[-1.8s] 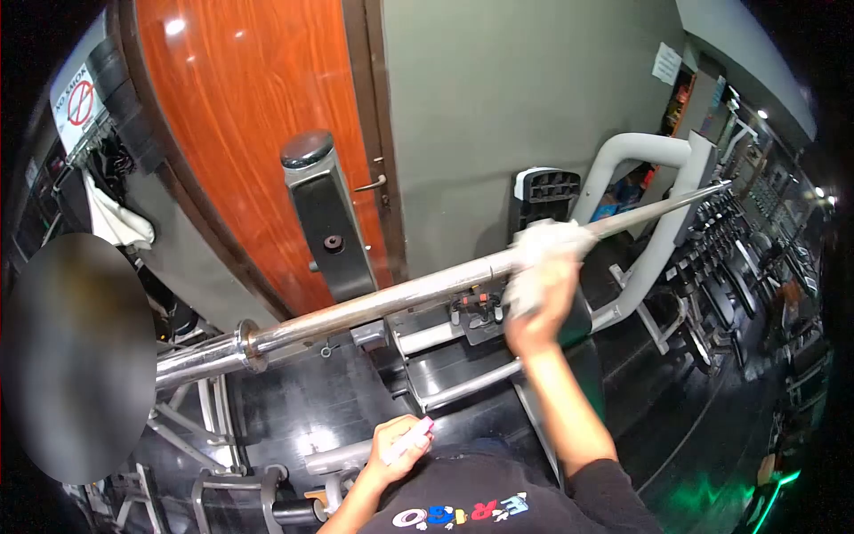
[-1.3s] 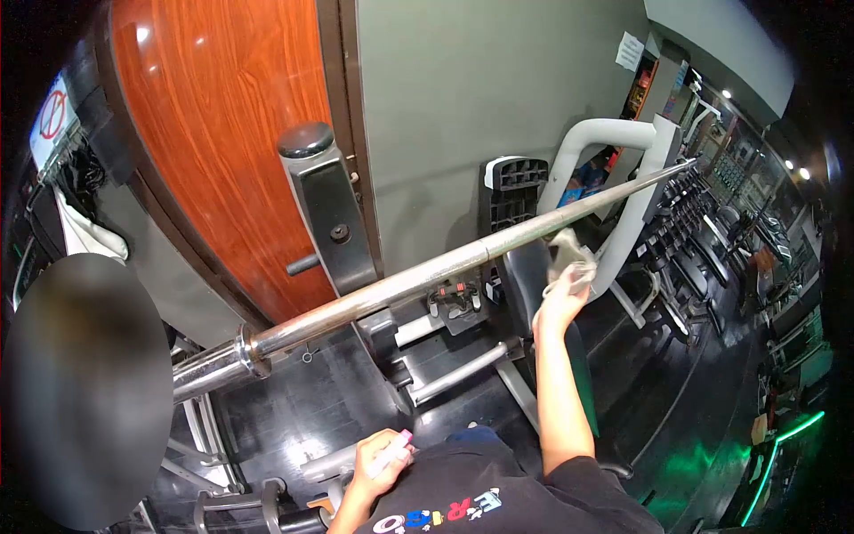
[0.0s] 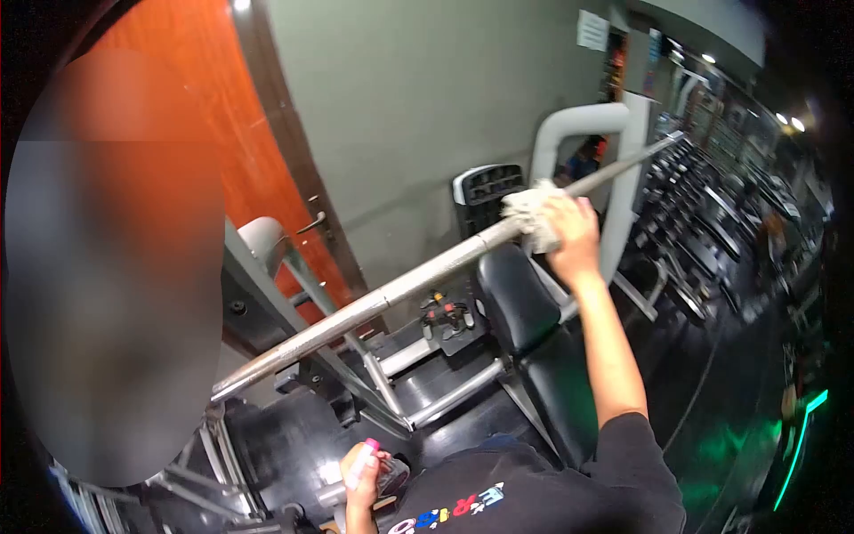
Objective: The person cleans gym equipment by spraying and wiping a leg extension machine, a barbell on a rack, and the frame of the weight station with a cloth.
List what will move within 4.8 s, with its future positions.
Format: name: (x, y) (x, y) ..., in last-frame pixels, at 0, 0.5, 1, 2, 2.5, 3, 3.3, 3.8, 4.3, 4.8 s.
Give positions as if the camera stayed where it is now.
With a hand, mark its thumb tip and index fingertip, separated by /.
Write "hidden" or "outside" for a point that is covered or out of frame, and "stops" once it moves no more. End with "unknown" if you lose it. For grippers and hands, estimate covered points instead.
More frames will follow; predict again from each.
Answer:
beige cleaning cloth: (536, 212) (458, 322) (471, 384) (469, 378) (533, 352) (595, 274) (564, 191) (472, 236) (490, 224) (573, 310)
clear spray bottle with pink nozzle: (379, 469) (388, 464) (380, 481) (378, 472) (470, 366) (551, 341) (513, 402) (506, 405) (476, 399) (481, 375)
left hand: (374, 458)/(382, 454) (362, 466)/(364, 446) (332, 462)/(343, 435) (344, 485)/(359, 434) (471, 369)/(428, 332) (574, 349)/(544, 315) (532, 399)/(507, 390) (529, 407)/(508, 393) (498, 406)/(485, 390) (489, 380)/(494, 358)
right hand: (549, 239)/(538, 211) (480, 338)/(466, 319) (484, 381)/(470, 372) (481, 374)/(469, 364) (542, 347)/(535, 343) (618, 267)/(604, 264) (564, 218)/(563, 196) (487, 273)/(478, 262) (485, 252)/(477, 228) (582, 327)/(581, 303)

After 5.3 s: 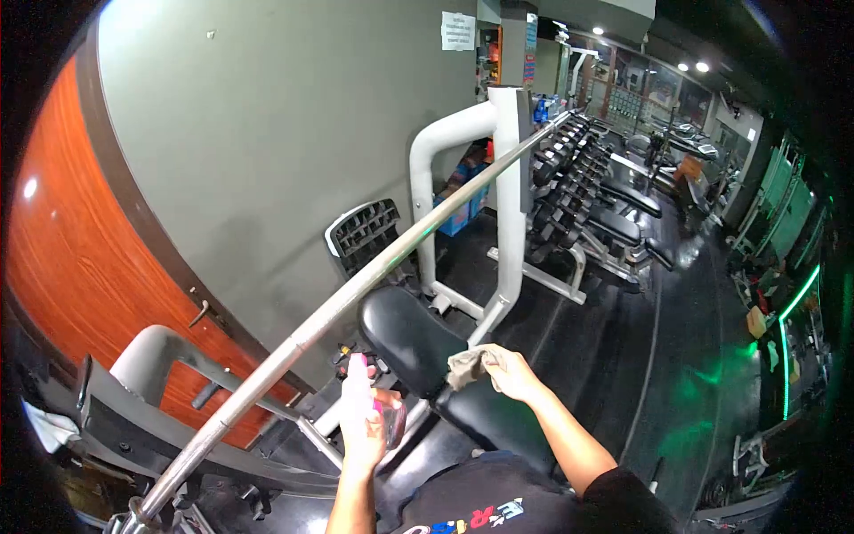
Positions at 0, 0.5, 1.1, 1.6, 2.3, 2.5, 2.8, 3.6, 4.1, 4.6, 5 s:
beige cleaning cloth: (468, 366) (492, 322) (377, 258) (425, 219) (417, 222) (407, 228) (408, 227) (407, 226) (406, 226) (430, 209) (491, 152)
clear spray bottle with pink nozzle: (374, 405) (454, 310) (434, 405) (418, 400) (426, 385) (413, 378) (398, 378) (365, 396) (382, 388) (404, 379) (451, 341)
left hand: (371, 417)/(352, 360) (477, 319)/(456, 314) (448, 407)/(436, 403) (432, 406)/(421, 395) (435, 395)/(430, 384) (422, 386)/(417, 377) (407, 387)/(403, 377) (377, 403)/(376, 393) (396, 394)/(392, 386) (425, 385)/(411, 374) (474, 339)/(453, 339)
right hand: (484, 360)/(475, 352) (506, 314)/(499, 310) (377, 285)/(358, 267) (420, 248)/(417, 233) (421, 244)/(412, 217) (413, 235)/(403, 212) (414, 233)/(405, 211) (410, 232)/(407, 211) (412, 234)/(407, 208) (443, 219)/(437, 199) (506, 159)/(493, 141)

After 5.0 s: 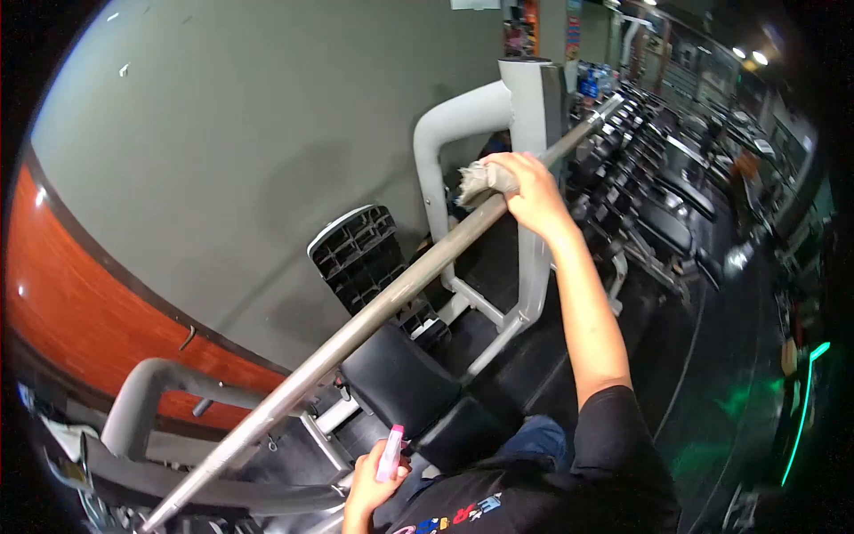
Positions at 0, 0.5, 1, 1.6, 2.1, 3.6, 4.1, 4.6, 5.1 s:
beige cleaning cloth: (486, 180) (504, 177) (504, 183) (504, 182) (504, 183) (454, 234) (538, 178) (471, 223) (418, 314)
clear spray bottle with pink nozzle: (391, 457) (517, 405) (537, 405) (506, 385) (478, 380) (458, 374) (494, 312) (551, 375) (512, 419)
left hand: (414, 465)/(400, 446) (531, 397)/(499, 391) (547, 401)/(486, 387) (515, 386)/(454, 365) (473, 374)/(410, 353) (471, 360)/(399, 347) (522, 297)/(497, 312) (572, 359)/(537, 361) (536, 415)/(505, 401)
right hand: (511, 192)/(488, 163) (511, 187)/(503, 160) (512, 193)/(504, 164) (516, 186)/(502, 162) (514, 183)/(501, 164) (483, 256)/(460, 244) (549, 191)/(542, 176) (484, 261)/(463, 251) (456, 331)/(435, 333)

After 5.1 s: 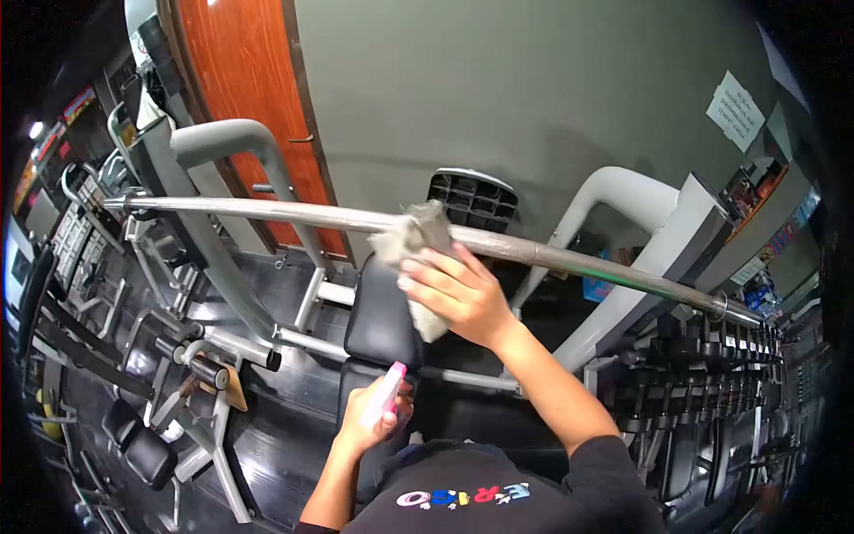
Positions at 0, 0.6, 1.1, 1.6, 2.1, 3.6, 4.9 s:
beige cleaning cloth: (419, 258) (417, 255) (407, 267) (404, 181) (362, 226) (663, 393) (593, 275)
clear spray bottle with pink nozzle: (387, 399) (373, 388) (373, 392) (368, 393) (389, 408) (577, 340) (415, 425)
left hand: (396, 413)/(405, 388) (361, 398)/(389, 368) (360, 402)/(388, 375) (360, 405)/(384, 369) (384, 415)/(405, 398) (593, 358)/(577, 341) (418, 433)/(420, 403)
right hand: (429, 300)/(412, 280) (474, 251)/(448, 239) (451, 254)/(430, 244) (420, 248)/(410, 201) (378, 255)/(377, 209) (684, 392)/(676, 381) (593, 307)/(599, 264)

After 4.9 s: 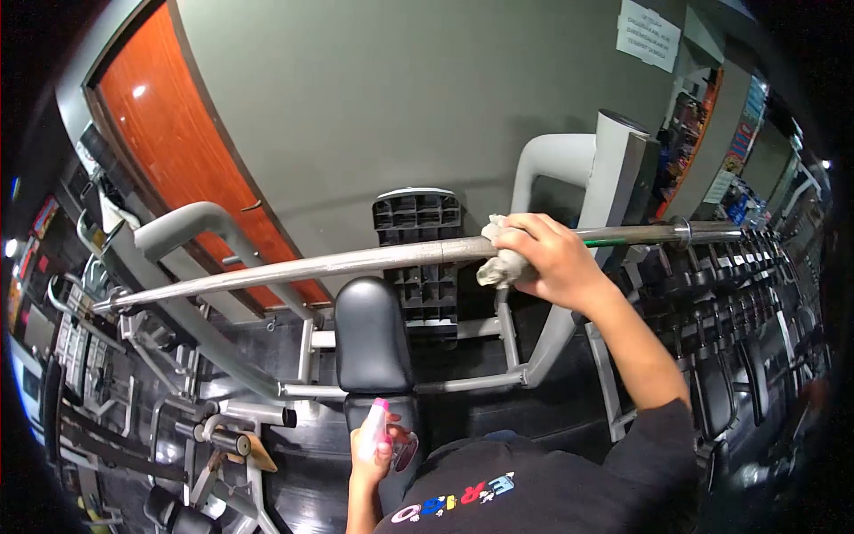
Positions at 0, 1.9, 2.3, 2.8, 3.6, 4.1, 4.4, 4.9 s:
beige cleaning cloth: (504, 252) (440, 272) (530, 281) (706, 306) (672, 227) (672, 241) (693, 282) (641, 212)
clear spray bottle with pink nozzle: (388, 438) (427, 453) (420, 457) (551, 360) (581, 387) (590, 366) (569, 358) (529, 351)
left hand: (385, 443)/(394, 417) (425, 432)/(419, 403) (413, 436)/(405, 411) (563, 338)/(549, 312) (593, 373)/(569, 345) (606, 353)/(584, 348) (581, 342)/(567, 339) (539, 336)/(537, 342)
right hand: (521, 282)/(502, 240) (444, 282)/(440, 274) (552, 272)/(537, 261) (715, 321)/(712, 303) (664, 255)/(671, 234) (674, 273)/(673, 245) (716, 272)/(702, 263) (643, 235)/(641, 219)

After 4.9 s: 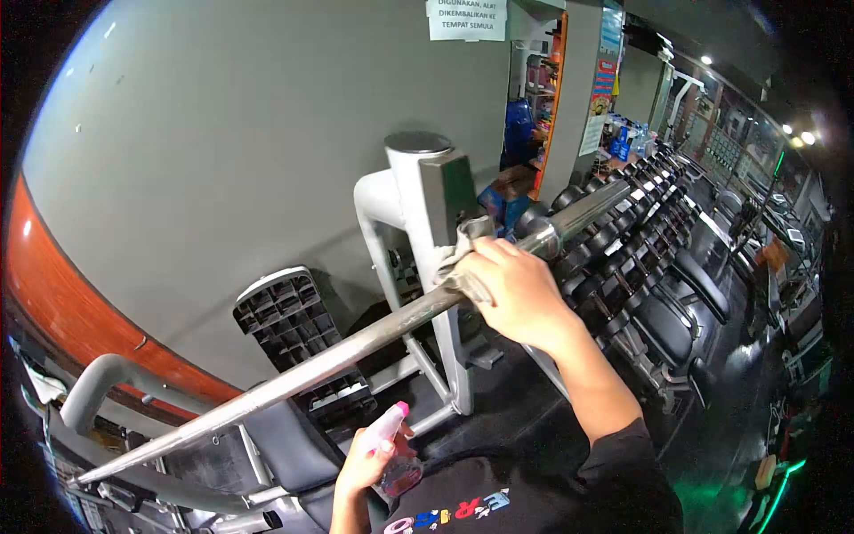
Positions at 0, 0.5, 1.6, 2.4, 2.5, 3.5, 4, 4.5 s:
beige cleaning cloth: (466, 259) (387, 345) (425, 292) (568, 341) (577, 343) (601, 314) (556, 220) (660, 181)
clear spray bottle with pink nozzle: (394, 454) (375, 451) (378, 452) (535, 402) (560, 383) (602, 334) (537, 423) (523, 418)
left hand: (390, 445)/(406, 432) (373, 447)/(401, 438) (360, 429)/(400, 425) (546, 399)/(532, 378) (570, 373)/(547, 341) (613, 336)/(606, 310) (536, 409)/(519, 382) (531, 407)/(525, 400)
right hand: (478, 286)/(467, 269) (427, 367)/(421, 360) (435, 329)/(429, 304) (577, 343)/(574, 332) (586, 347)/(583, 338) (610, 315)/(604, 307) (564, 269)/(561, 252) (654, 172)/(650, 169)

